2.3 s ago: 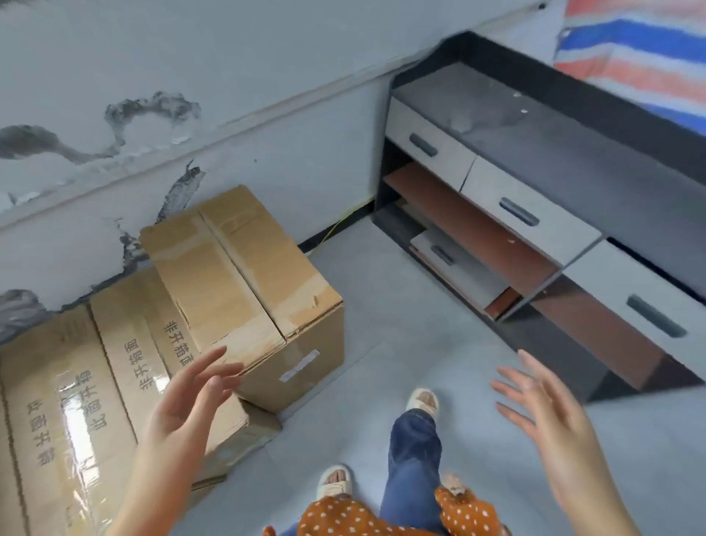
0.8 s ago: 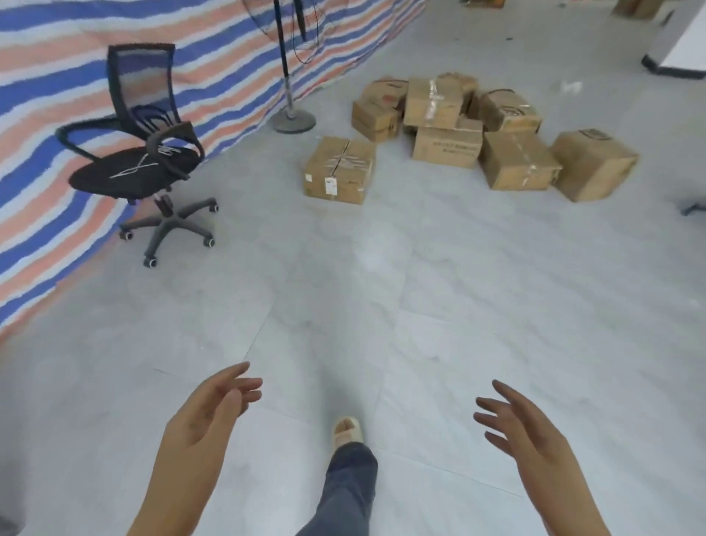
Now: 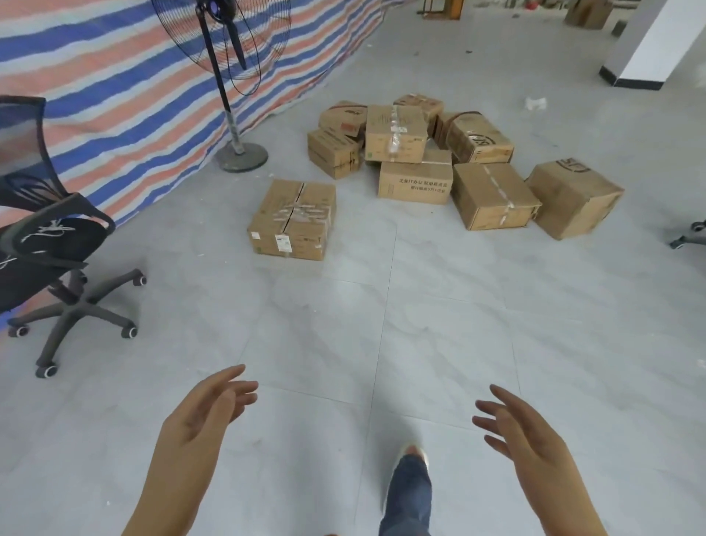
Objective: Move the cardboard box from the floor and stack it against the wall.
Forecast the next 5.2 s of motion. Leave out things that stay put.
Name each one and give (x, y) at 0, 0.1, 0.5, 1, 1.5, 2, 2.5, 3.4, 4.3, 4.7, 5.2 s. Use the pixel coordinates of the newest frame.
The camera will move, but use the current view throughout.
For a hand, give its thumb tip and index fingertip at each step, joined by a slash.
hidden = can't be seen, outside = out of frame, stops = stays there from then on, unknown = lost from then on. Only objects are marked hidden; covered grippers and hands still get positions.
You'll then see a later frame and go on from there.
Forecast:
cardboard box with many white tape strips: (293, 219) (293, 219) (293, 219) (293, 219) (293, 219) (293, 219) (293, 219) (294, 217) (291, 146) (303, 125) (337, 141)
left hand: (226, 394)/(250, 373) (266, 343)/(287, 324) (339, 238)/(351, 224) (313, 123)/(323, 116) (303, 110)/(308, 104) (289, 103)/(291, 99) (274, 117)/(273, 113) (307, 234)/(307, 243) (293, 147)/(301, 150) (340, 115)/(345, 123) (408, 129)/(409, 125)
right hand: (497, 414)/(485, 392) (507, 358)/(496, 339) (505, 225)/(494, 213) (438, 131)/(432, 124) (402, 99)/(396, 97) (351, 71)/(345, 70) (314, 75)/(310, 80) (319, 187)/(321, 188) (290, 108)/(297, 105) (279, 80)/(287, 83) (287, 96)/(296, 92)

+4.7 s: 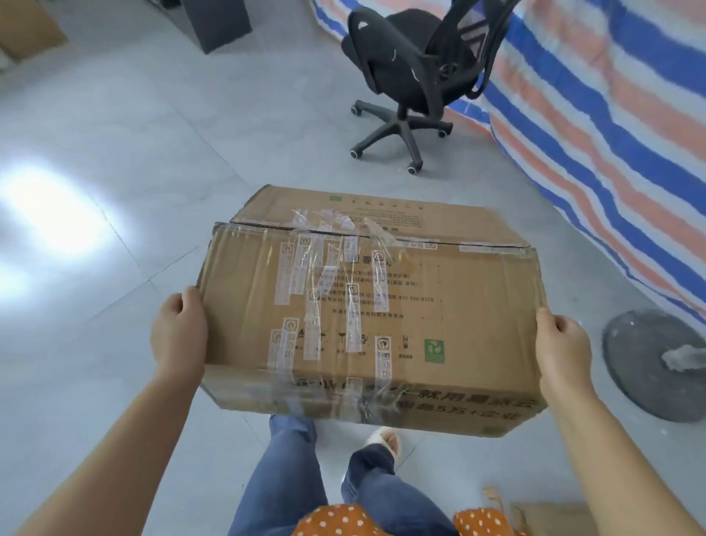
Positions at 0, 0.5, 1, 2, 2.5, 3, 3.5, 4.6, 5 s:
cardboard box with many white tape strips: (373, 307) (167, 284) outside outside outside outside outside outside outside
left hand: (186, 295)/(196, 315) outside outside outside outside outside outside outside outside
right hand: (545, 307)/(535, 331) (335, 222)/(336, 244) (137, 143)/(139, 156) outside outside outside outside outside outside

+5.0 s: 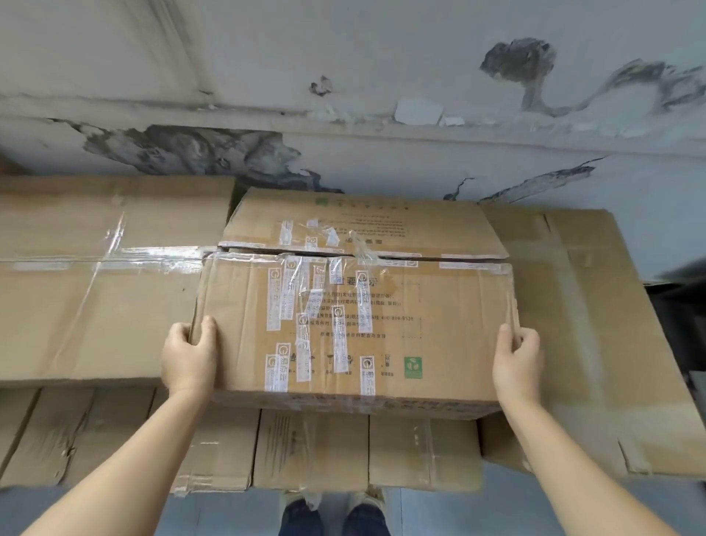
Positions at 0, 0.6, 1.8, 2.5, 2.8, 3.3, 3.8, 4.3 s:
cardboard box with many white tape strips: (359, 302) (357, 289) outside hidden hidden hidden hidden hidden
left hand: (204, 316)/(201, 338) (226, 346)/(214, 326) outside unknown
right hand: (507, 325)/(507, 333) (479, 350)/(496, 323) unknown

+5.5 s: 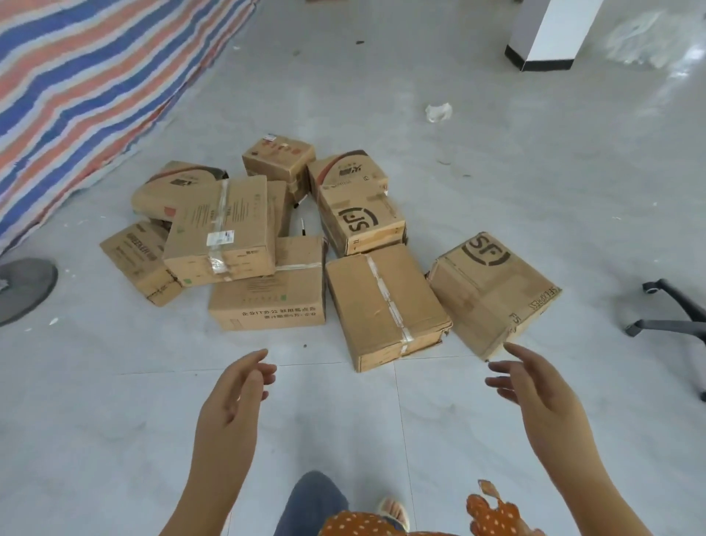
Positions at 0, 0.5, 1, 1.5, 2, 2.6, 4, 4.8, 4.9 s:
plain cardboard box with a single taped seam: (386, 306) (386, 306) (386, 306) (386, 303) (384, 289) (372, 195) (173, 484) hidden hidden
left hand: (250, 373)/(269, 354) (308, 187)/(318, 185) (339, 231)/(338, 236) (341, 263)/(333, 262) (351, 237)/(344, 244) (293, 164)/(288, 171) outside unknown
right hand: (515, 365)/(501, 349) (453, 260)/(451, 252) (398, 301)/(397, 301) (386, 341)/(395, 353) (425, 324)/(420, 330) (445, 213)/(439, 224) (265, 293)/(276, 304) unknown

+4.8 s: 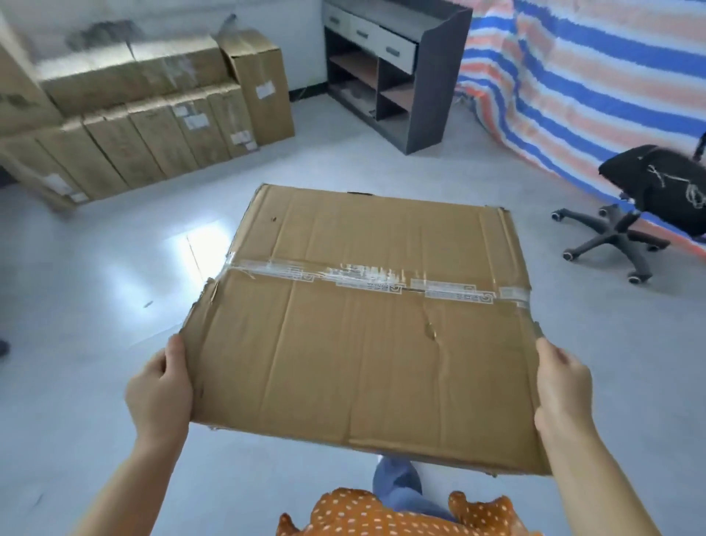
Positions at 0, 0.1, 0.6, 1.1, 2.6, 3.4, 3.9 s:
plain cardboard box with a single taped seam: (370, 326) (363, 293) (295, 207) (192, 142) (70, 15) outside (63, 17)
left hand: (172, 337)/(176, 383) (172, 318)/(184, 361) (146, 260)/(157, 288) (61, 174)/(82, 199) outside outside/(3, 11) (25, 36)/(9, 40)
right hand: (541, 340)/(535, 360) (518, 294)/(512, 311) (409, 190)/(408, 199) (297, 134)/(299, 134) (141, 15)/(139, 16) outside (112, 22)/(122, 29)

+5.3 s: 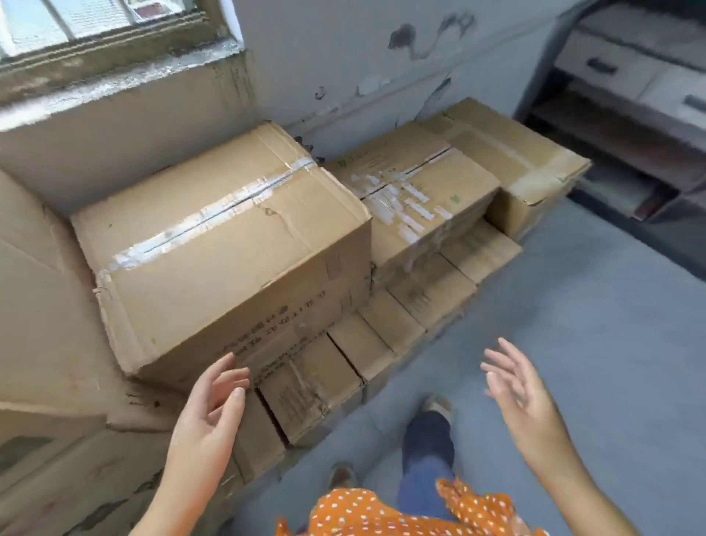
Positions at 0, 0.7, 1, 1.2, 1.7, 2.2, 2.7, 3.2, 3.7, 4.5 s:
left hand: (239, 389)/(239, 355) outside outside outside unknown
right hand: (487, 378)/(492, 344) outside unknown

